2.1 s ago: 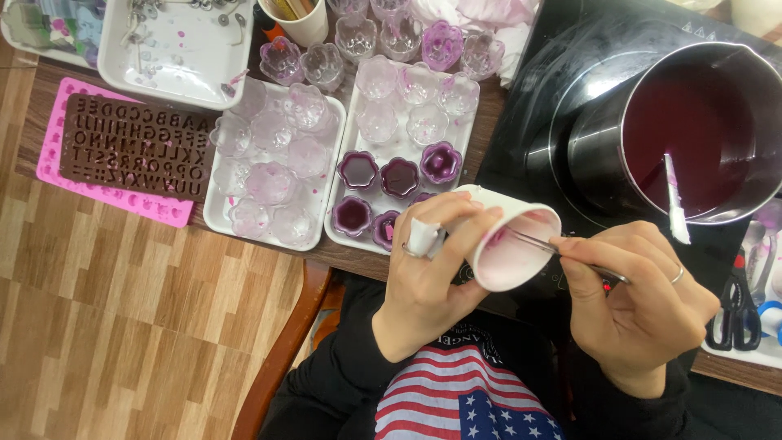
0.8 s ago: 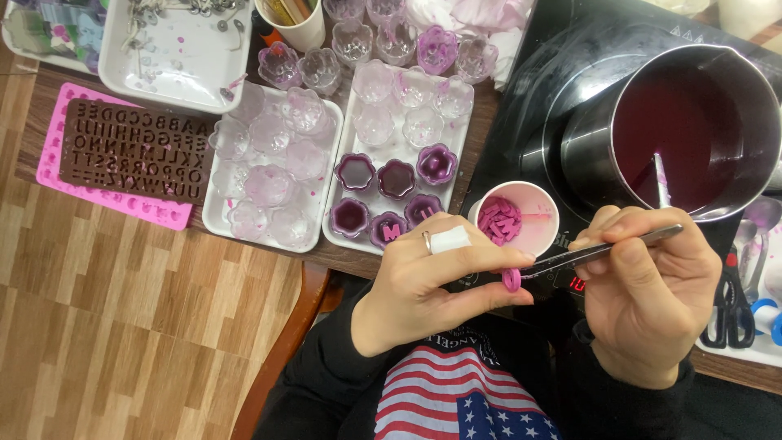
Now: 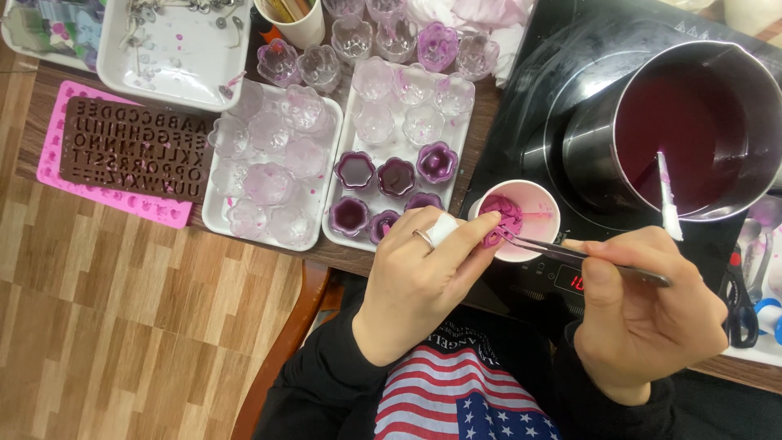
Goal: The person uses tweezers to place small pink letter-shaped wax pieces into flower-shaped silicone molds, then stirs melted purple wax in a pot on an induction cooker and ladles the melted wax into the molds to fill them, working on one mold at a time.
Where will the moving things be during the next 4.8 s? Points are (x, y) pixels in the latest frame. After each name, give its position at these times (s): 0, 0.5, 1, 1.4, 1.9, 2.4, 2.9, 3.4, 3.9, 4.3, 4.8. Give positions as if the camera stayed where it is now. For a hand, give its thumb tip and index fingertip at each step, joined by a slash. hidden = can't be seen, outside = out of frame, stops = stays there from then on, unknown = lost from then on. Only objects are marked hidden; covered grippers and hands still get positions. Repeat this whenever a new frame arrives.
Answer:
white paper cup of pink wax letters: (517, 219) (517, 219) (517, 219) (517, 219) (517, 219) (528, 206) (520, 210) (521, 212) (522, 228) (524, 225) (527, 222)
metal tweezers: (586, 259) (587, 248) (599, 244) (614, 243) (589, 239) (602, 237) (593, 249) (542, 252) (560, 254) (587, 265) (584, 316)
left hand: (494, 244)/(495, 215) (498, 246)/(496, 212) (507, 248)/(505, 213) (503, 246)/(500, 219) (498, 237)/(502, 213) (537, 252)/(518, 169) (506, 248)/(509, 188) (495, 257)/(510, 223) (506, 264)/(501, 199) (520, 274)/(514, 189) (509, 284)/(521, 247)
right hand: (593, 245)/(607, 235) (600, 231)/(610, 226) (615, 228)/(623, 223) (633, 230)/(637, 232) (597, 223)/(606, 228) (610, 223)/(618, 223) (592, 234)/(607, 229) (537, 245)/(550, 240) (562, 242)/(579, 233) (578, 251)/(601, 249) (586, 306)/(605, 304)

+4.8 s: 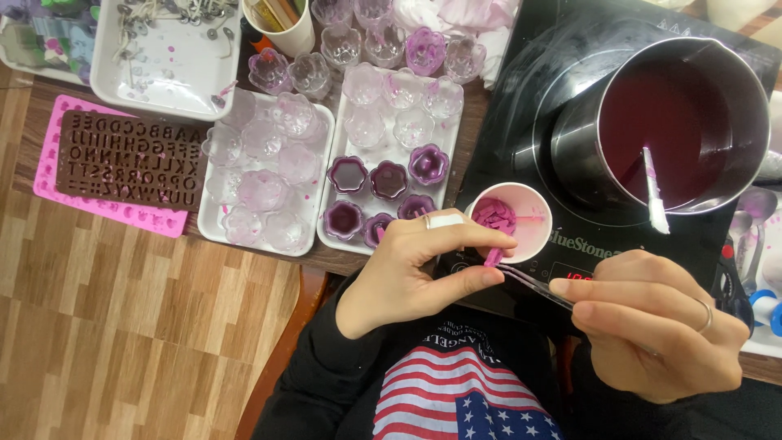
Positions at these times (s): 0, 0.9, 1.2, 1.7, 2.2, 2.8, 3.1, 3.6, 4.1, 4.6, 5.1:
metal tweezers: (572, 307) (585, 256) (576, 248) (566, 237) (575, 238) (542, 253) (563, 244) (545, 243) (522, 238) (471, 224) (386, 213)
pink wax letter Q: (494, 257) (486, 244) (482, 241) (482, 235) (473, 229) (474, 226) (476, 223) (468, 222) (452, 221) (409, 217) (348, 218)
left hand: (497, 277)/(509, 241) (495, 259)/(495, 225) (490, 255)/(493, 221) (491, 251)/(490, 215) (483, 239)/(483, 207) (476, 234)/(472, 206) (481, 232)/(473, 202) (475, 228)/(467, 198) (461, 233)/(444, 200) (365, 226)/(348, 198) (299, 231)/(296, 182)
right hand: (574, 297)/(592, 294) (594, 243)/(608, 232) (586, 232)/(598, 224) (577, 220)/(587, 212) (591, 222)/(606, 216) (539, 237)/(561, 229) (576, 234)/(589, 225) (548, 228)/(571, 220) (520, 218)/(543, 212) (465, 206)/(479, 205) (381, 205)/(382, 203)

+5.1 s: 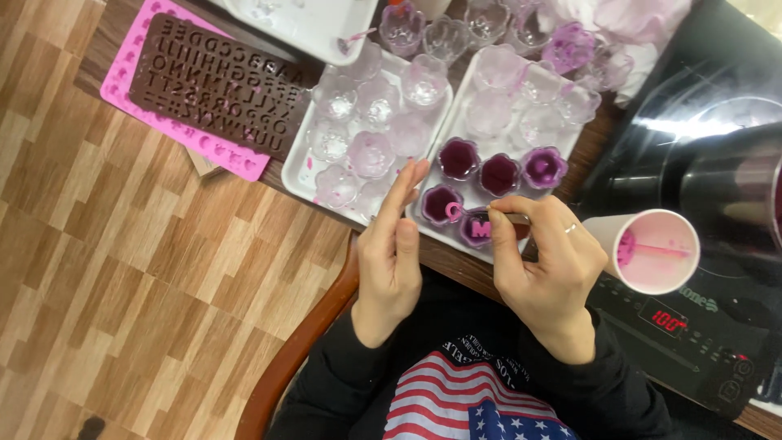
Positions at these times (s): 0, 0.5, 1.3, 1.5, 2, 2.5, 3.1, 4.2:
white paper cup of pink wax letters: (644, 251) (644, 251) (644, 251) (644, 251) (644, 251) (644, 251) (630, 258) (596, 275)
metal tweezers: (501, 216) (479, 203) (475, 201) (475, 202) (509, 217) (672, 259) (678, 265) (701, 298)
pink wax letter Q: (453, 211) (439, 203) (437, 200) (436, 200) (438, 208) stops
left hand: (409, 215)/(408, 160) (400, 217)/(395, 159) (396, 217)/(399, 160) (397, 212)/(405, 163) (394, 216)/(402, 168) (463, 243)/(456, 193) (608, 295)/(592, 192) (578, 306)/(585, 232)
right hand: (495, 206)/(502, 205) (469, 198)/(473, 193) (465, 196)/(467, 191) (464, 196)/(465, 191) (495, 202)/(502, 201) (683, 270)/(686, 259) (693, 271)/(700, 275) (681, 289)/(781, 257)

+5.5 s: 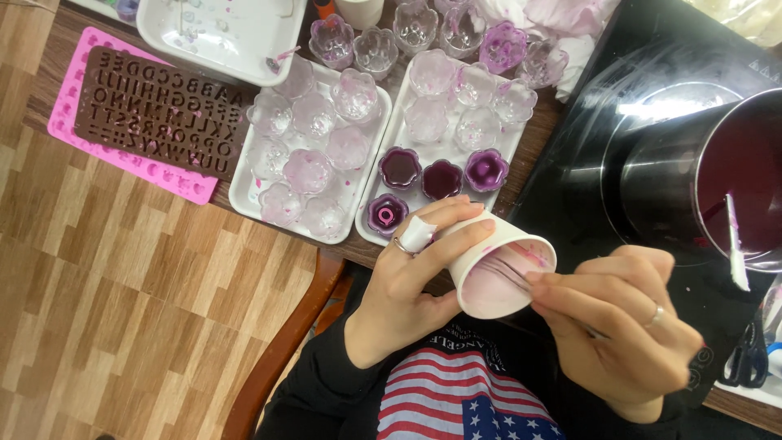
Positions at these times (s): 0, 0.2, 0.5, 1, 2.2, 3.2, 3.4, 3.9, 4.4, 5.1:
white paper cup of pink wax letters: (499, 264) (499, 263) (502, 261) (510, 266) (535, 292) (532, 274) (536, 276) (539, 270) (570, 242) (575, 232)
metal tweezers: (523, 281) (542, 262) (527, 257) (535, 263) (552, 299) (550, 275) (547, 271) (608, 281) (663, 289) (644, 323)
small rounded pink wax piece: hidden hidden hidden hidden hidden hidden hidden hidden (571, 256) (551, 318)
left hand: (488, 283)/(488, 223) (484, 280)/(493, 226) (488, 276)/(505, 231) (497, 284)/(499, 225) (520, 319)/(523, 243) (513, 293)/(524, 227) (520, 295)/(529, 230) (525, 296)/(524, 223) (550, 276)/(550, 194) (553, 328)/(566, 302)
right hand: (520, 289)/(545, 282) (543, 272)/(569, 269) (530, 252)/(545, 251) (533, 262)/(554, 263) (556, 307)/(577, 306) (552, 290)/(569, 288) (542, 281)/(558, 279) (594, 273)/(613, 267) (670, 289)/(679, 284) (658, 321)/(652, 317)

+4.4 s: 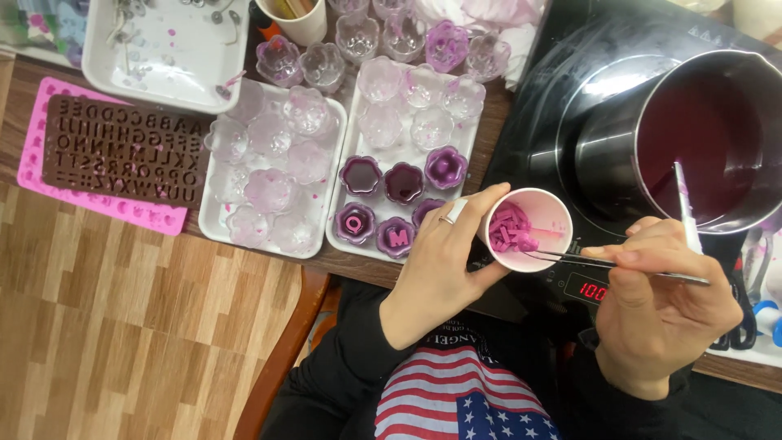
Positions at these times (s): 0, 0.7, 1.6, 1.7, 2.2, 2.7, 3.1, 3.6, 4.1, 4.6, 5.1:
metal tweezers: (615, 265) (599, 301) (527, 295) (522, 293) (500, 289) (498, 281) (499, 282) (502, 286) (507, 269) (458, 268) (593, 269)
small rounded pink wax piece: (527, 243) (507, 307) (441, 257) (441, 255) (434, 249) (432, 248) (434, 248) (434, 250) (440, 234) (403, 245) (509, 231)
left hand: (513, 265)/(500, 184) (507, 317)/(513, 290) (449, 255)/(434, 243) (448, 253)/(434, 242) (438, 250)/(430, 234) (435, 251)/(429, 230) (440, 252)/(432, 233) (443, 254)/(429, 229) (365, 241)/(349, 222) (318, 243)/(304, 233) (345, 251)/(333, 237)
right hand: (620, 264)/(629, 258) (611, 298)/(606, 295) (515, 290)/(536, 280) (508, 288)/(529, 278) (482, 276)/(500, 273) (478, 268)/(499, 260) (480, 269)/(500, 258) (481, 269)/(504, 261) (497, 255)/(516, 252) (452, 257)/(462, 253) (589, 273)/(602, 265)

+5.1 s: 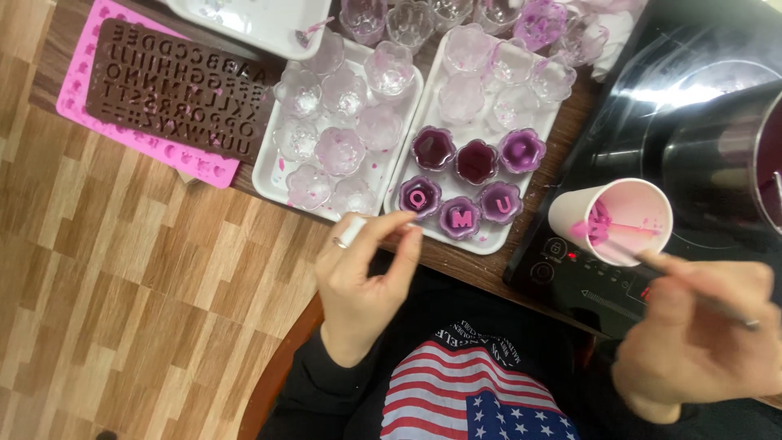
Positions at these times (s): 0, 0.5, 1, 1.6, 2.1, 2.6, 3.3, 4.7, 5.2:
white paper cup of pink wax letters: (613, 220) (613, 220) (616, 223) (713, 296) outside outside outside outside outside
metal tweezers: (672, 276) (664, 257) (662, 266) (737, 325) outside outside outside outside outside
left hand: (415, 228)/(408, 212) (569, 275)/(555, 183) (593, 273)/(580, 173) (655, 328)/(699, 240) (769, 393)/outside outside outside outside outside
right hand: (666, 280)/(683, 273) (654, 242)/(668, 245) (649, 252)/(670, 254) (708, 301)/(732, 303) outside outside outside outside outside

